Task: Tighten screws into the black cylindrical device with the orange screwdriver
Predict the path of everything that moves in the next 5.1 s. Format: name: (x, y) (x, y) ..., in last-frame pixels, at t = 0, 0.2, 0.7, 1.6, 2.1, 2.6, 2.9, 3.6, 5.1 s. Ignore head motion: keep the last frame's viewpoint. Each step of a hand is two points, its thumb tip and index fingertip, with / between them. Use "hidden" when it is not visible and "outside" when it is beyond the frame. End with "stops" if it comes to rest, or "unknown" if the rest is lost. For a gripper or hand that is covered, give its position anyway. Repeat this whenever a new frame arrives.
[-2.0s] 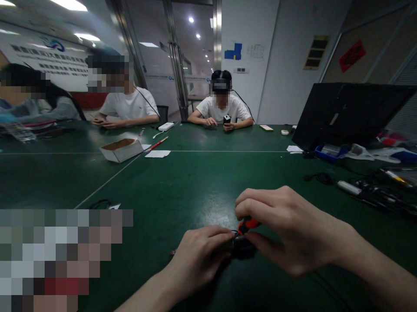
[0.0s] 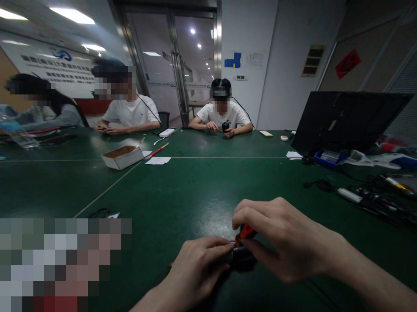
right hand: (244, 241)/(235, 232) (238, 242)/(242, 234) (236, 251)/(245, 238) (241, 243)/(244, 233) (240, 239)/(243, 231) (241, 240)/(241, 229) (242, 249)/(245, 238) (243, 241)/(241, 232) (242, 247)/(239, 238)

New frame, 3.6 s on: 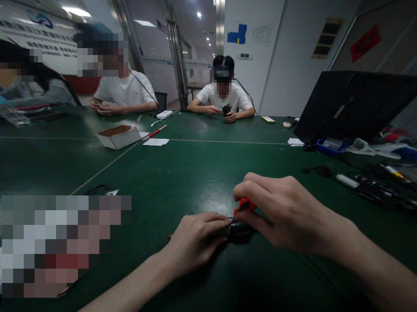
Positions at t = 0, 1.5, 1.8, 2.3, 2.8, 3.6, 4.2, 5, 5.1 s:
orange and black screwdriver: (243, 206) (241, 211) (241, 206) (239, 205) (243, 208) (242, 208) (235, 197) (231, 178) (229, 178)
left hand: (223, 237)/(234, 232) (223, 237)/(234, 233) (222, 237)/(234, 232) (222, 237)/(232, 234) (222, 237)/(232, 235) (222, 238)/(230, 235) (221, 240)/(230, 230) (219, 232)/(226, 222) (219, 232)/(226, 222)
right hand: (240, 214)/(238, 207) (239, 221)/(236, 212) (233, 216)/(237, 204) (238, 215)/(232, 202) (229, 212)/(242, 209) (226, 214)/(239, 206) (226, 205)/(228, 192) (225, 166)/(229, 154) (226, 165)/(226, 154)

